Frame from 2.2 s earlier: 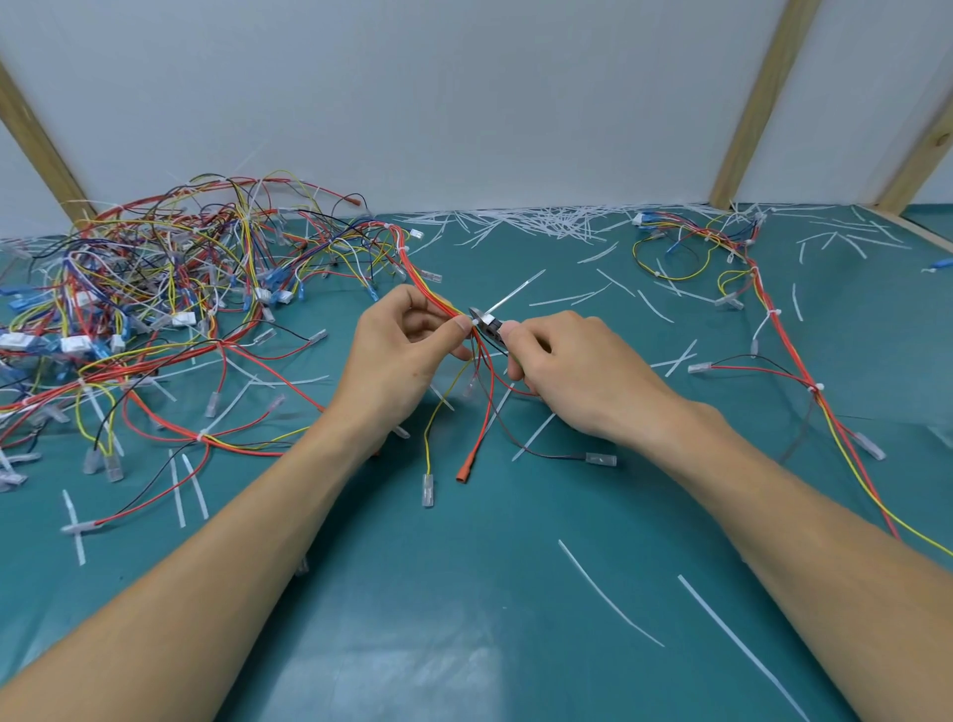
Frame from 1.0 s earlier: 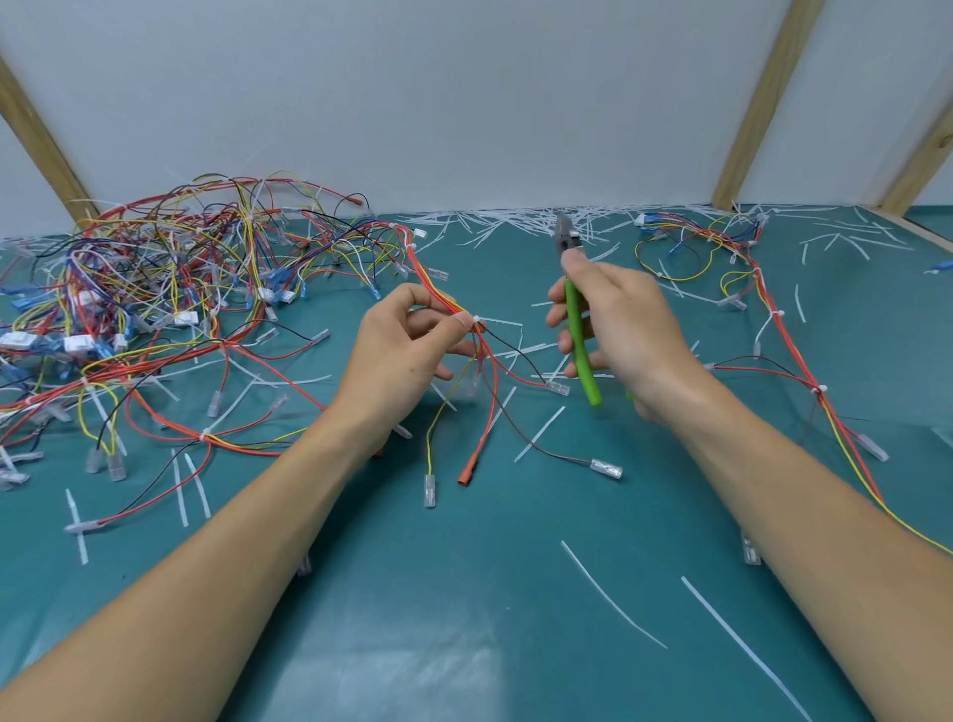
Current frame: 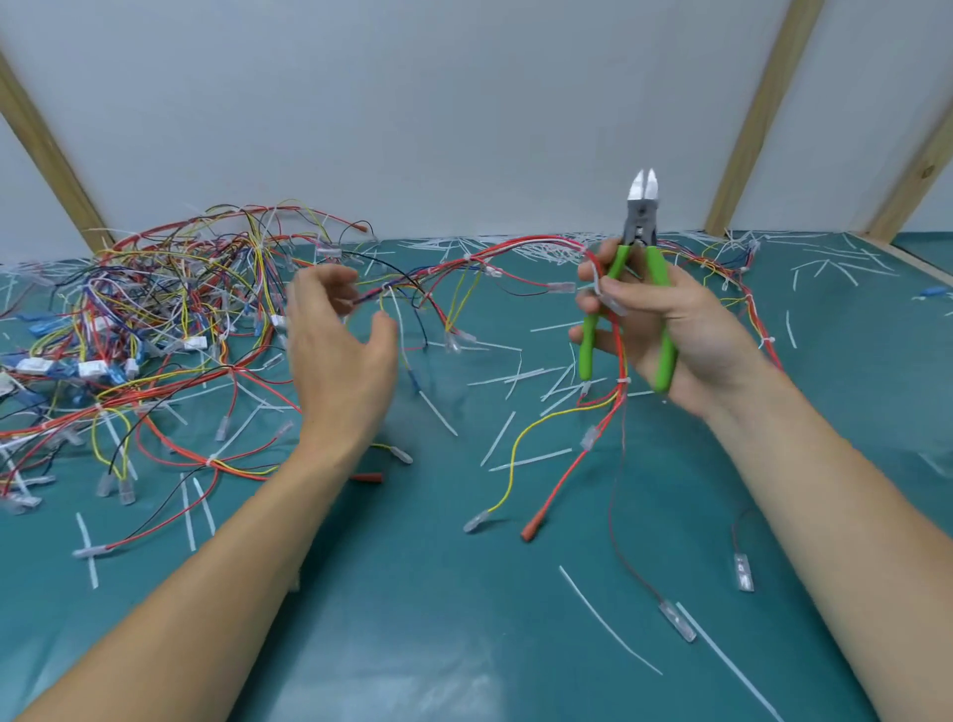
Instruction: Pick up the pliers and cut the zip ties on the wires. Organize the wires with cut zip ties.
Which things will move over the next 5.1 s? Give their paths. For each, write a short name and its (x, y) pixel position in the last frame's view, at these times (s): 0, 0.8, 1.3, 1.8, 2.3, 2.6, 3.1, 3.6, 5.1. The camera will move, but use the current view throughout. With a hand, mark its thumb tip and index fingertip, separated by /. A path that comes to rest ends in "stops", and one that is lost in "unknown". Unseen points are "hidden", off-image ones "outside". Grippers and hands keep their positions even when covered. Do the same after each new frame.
green-handled cutting pliers: (636, 271) (656, 253) (560, 314) (543, 322) (577, 316) (613, 302) (649, 306) (473, 434) (467, 487)
red and yellow wire harness: (551, 241) (547, 279) (639, 300) (619, 293) (622, 293) (588, 313) (611, 298) (615, 283) (607, 303)
left hand: (376, 317)/(356, 282) (427, 316)/(421, 321) (444, 364)/(508, 313) (474, 396)/(488, 324) (391, 352)/(406, 278) (400, 380)/(437, 331) (468, 349)/(478, 349) (381, 298)/(409, 305) (465, 353)/(485, 326)
right hand: (596, 286)/(598, 256) (640, 264)/(637, 228) (510, 335)/(531, 305) (488, 341)/(515, 328) (529, 347)/(545, 324) (589, 321)/(587, 299) (620, 293)/(612, 293) (443, 446)/(454, 421) (470, 343)/(474, 364)

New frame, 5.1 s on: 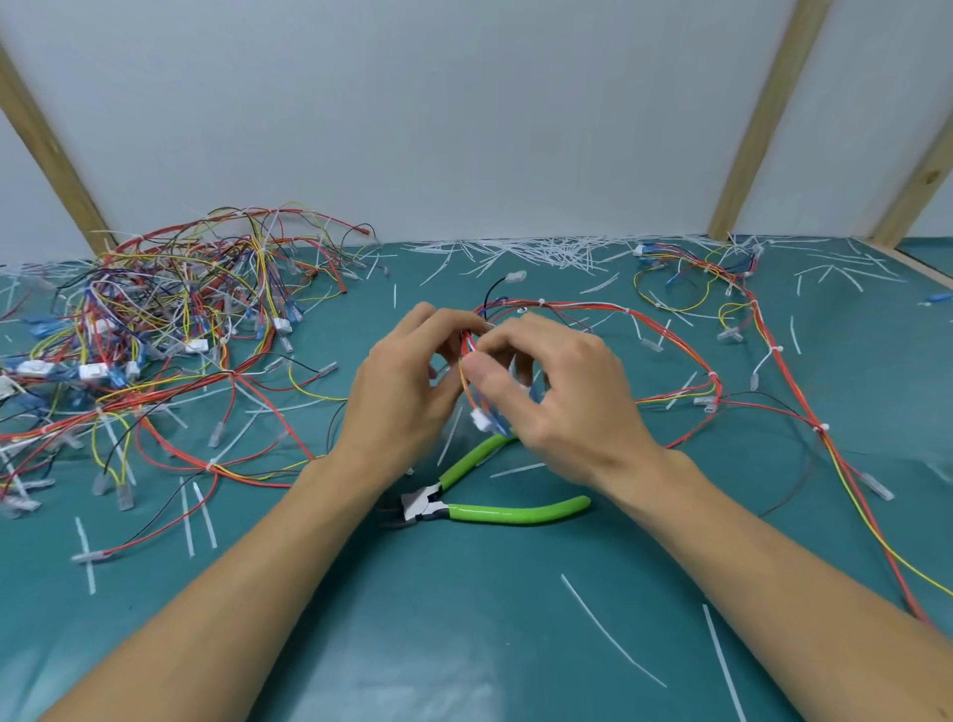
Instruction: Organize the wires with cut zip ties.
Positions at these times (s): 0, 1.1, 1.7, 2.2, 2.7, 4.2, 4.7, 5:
red and yellow wire harness: (610, 310) (515, 356) (547, 374) (490, 340) (488, 375) (512, 313) (624, 397) (672, 334)
left hand: (467, 358)/(487, 331) (375, 299)/(393, 308) (433, 314)/(451, 318) (497, 351)/(502, 344) (391, 293)/(400, 306) (494, 351)/(530, 341) (480, 391)/(477, 419) (458, 312)/(486, 333)
right hand: (472, 349)/(476, 370) (532, 359)/(504, 375) (528, 332)/(502, 328) (492, 341)/(480, 320) (519, 359)/(512, 397) (596, 277)/(538, 331) (625, 306)/(626, 316) (655, 284)/(653, 270)

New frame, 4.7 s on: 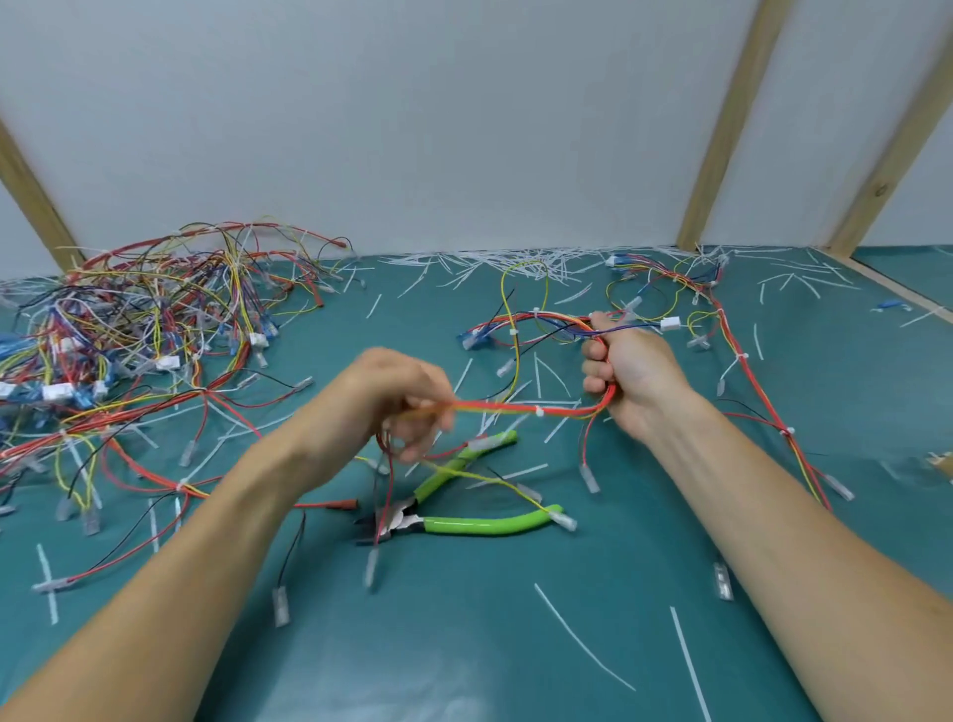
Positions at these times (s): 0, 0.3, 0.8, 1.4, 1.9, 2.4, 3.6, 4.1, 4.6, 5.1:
red and yellow wire harness: (581, 409) (640, 335) (739, 188) (746, 327) (629, 301) stops
red and yellow wire harness: hidden hidden hidden hidden hidden hidden (271, 344) (212, 281) (417, 283) (398, 387)
left hand: (451, 404)/(449, 431) (430, 326)/(458, 347) (732, 425)/(698, 436) (456, 353)/(479, 359) (304, 356)/(331, 363) (243, 330)/(242, 346) (284, 317)/(271, 346) (150, 256)/(142, 270) (359, 317)/(348, 310) (230, 355)/(242, 352)
right hand: (595, 317)/(596, 326) (623, 295)/(621, 282) (683, 226)/(677, 202) (607, 272)/(668, 227) (686, 336)/(703, 323) (557, 305)/(572, 310) (474, 303)/(461, 310) (470, 303)/(461, 313) (458, 290)/(470, 245) (356, 398)/(365, 380)

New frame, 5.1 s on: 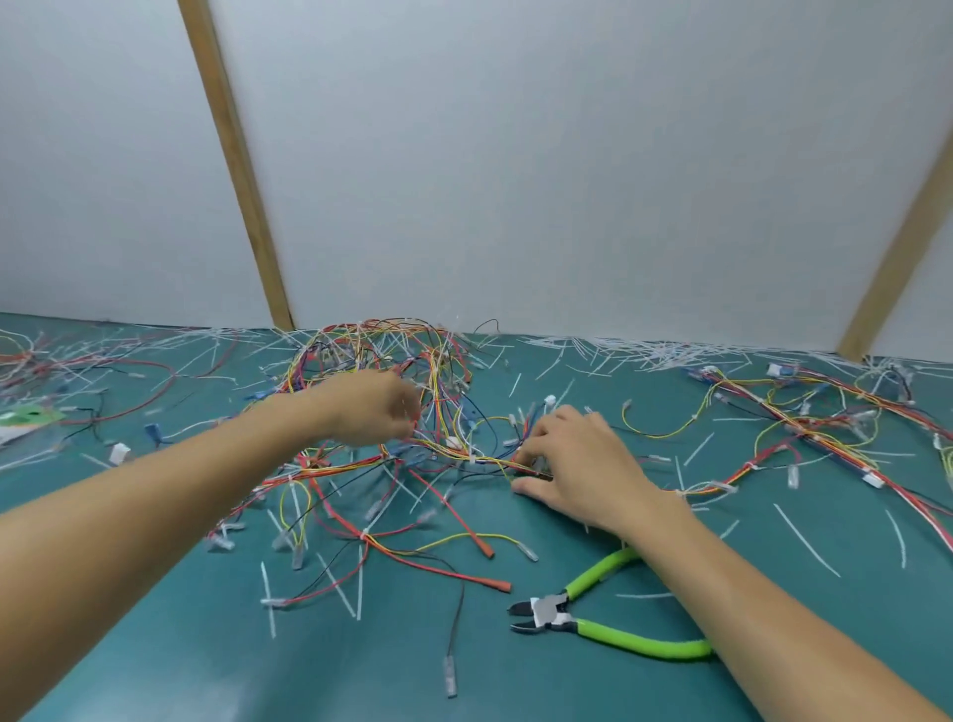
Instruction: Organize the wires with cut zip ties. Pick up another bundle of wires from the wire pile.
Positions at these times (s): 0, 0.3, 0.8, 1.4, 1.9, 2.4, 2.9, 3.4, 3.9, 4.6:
green-handled cutting pliers: (602, 610) (602, 610) (602, 610) (602, 610) (602, 610) (596, 609) (683, 425) (726, 414) (689, 441) (679, 452)
red and yellow wire harness: (543, 473) (636, 386) (669, 417) (654, 477) (635, 476) (612, 472) (623, 491) (652, 546) (640, 500) (644, 517)
left hand: (409, 424)/(415, 421) (359, 311)/(376, 307) (435, 438)/(454, 422) (551, 376)/(572, 396) (521, 402)/(531, 413) (516, 395)/(524, 403) (544, 409)/(545, 417) (611, 470)/(607, 481) (612, 457)/(619, 471) (575, 406)/(590, 436)
right hand: (506, 478)/(512, 460) (626, 323)/(623, 330) (687, 284)/(662, 303) (591, 389)/(608, 412) (560, 389)/(544, 393) (597, 579)/(586, 564) (673, 428)/(657, 429) (712, 429)/(663, 413) (619, 462)/(656, 460) (631, 477)/(651, 474)

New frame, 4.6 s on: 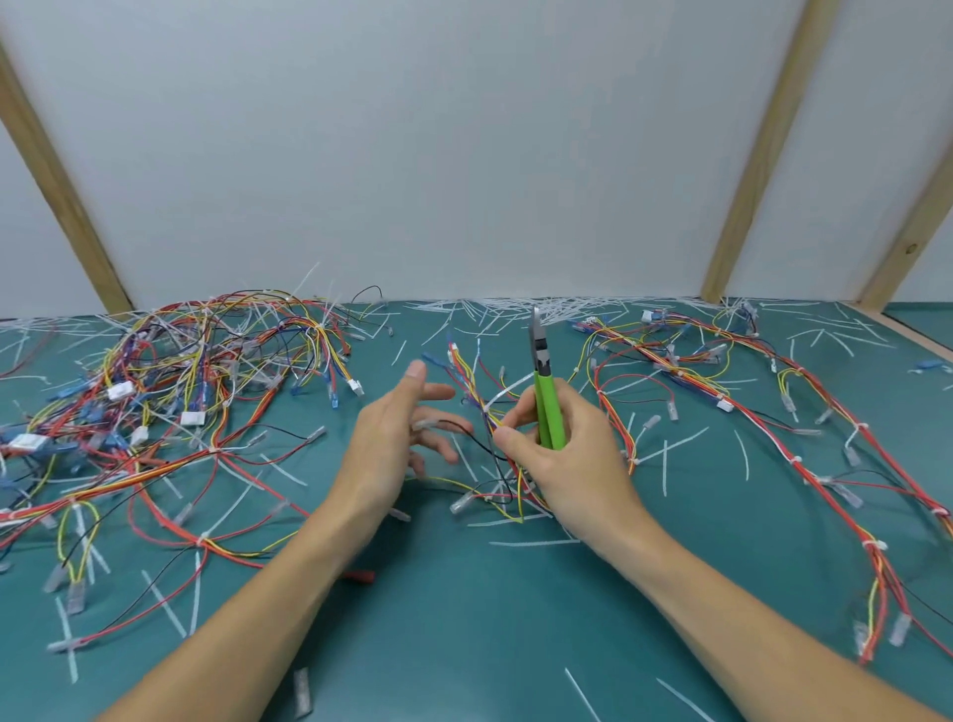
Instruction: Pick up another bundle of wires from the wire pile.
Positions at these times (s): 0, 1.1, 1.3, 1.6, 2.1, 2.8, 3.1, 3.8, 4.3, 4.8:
green-handled cutting pliers: (546, 399) (454, 527) (465, 531) stops
red and yellow wire harness: (514, 469) (477, 429) (471, 409) (498, 423) (494, 396) (508, 430) (506, 421) (514, 414) (501, 449) (510, 453)
left hand: (434, 361)/(459, 394) (367, 349)/(353, 346) (383, 355)/(362, 347) (397, 361)/(396, 348) (367, 351)/(358, 341) (450, 387)/(451, 395) (429, 377)/(435, 385) (471, 404)/(479, 405) (479, 413)/(467, 423) (466, 399)/(462, 407)
right hand: (501, 431)/(518, 424) (422, 570)/(433, 496) (462, 437)/(480, 414) (475, 447)/(502, 370) (592, 393)/(586, 277) (480, 437)/(499, 410) (488, 425)/(509, 417) (497, 418)/(509, 421) (495, 402)/(497, 416) (536, 377)/(533, 364)

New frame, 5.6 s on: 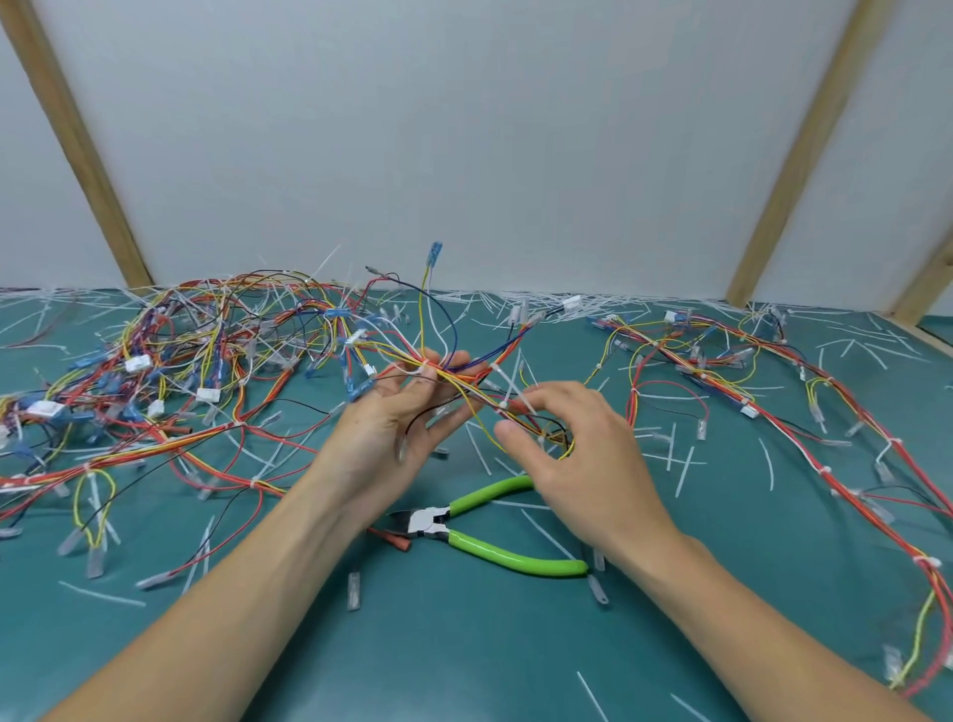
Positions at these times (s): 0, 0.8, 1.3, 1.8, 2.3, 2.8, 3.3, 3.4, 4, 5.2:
red and yellow wire harness: (521, 417) (516, 420) (514, 429) (549, 395) (534, 411) (515, 405) (519, 420) (519, 420) (506, 403) (500, 419)
left hand: (436, 370)/(443, 359) (430, 369)/(427, 361) (436, 386)/(454, 375) (438, 365)/(467, 398) (507, 385)/(492, 447) (452, 366)/(460, 394) (458, 371)/(459, 398) (459, 370)/(461, 397) (438, 359)/(447, 383) (347, 323)/(354, 341)
right hand: (498, 425)/(504, 415) (514, 433)/(498, 414) (494, 433)/(497, 426) (538, 396)/(539, 395) (509, 405)/(507, 394) (531, 417)/(523, 402) (512, 426)/(511, 416) (513, 423)/(517, 420) (521, 415)/(511, 406) (582, 420)/(562, 397)

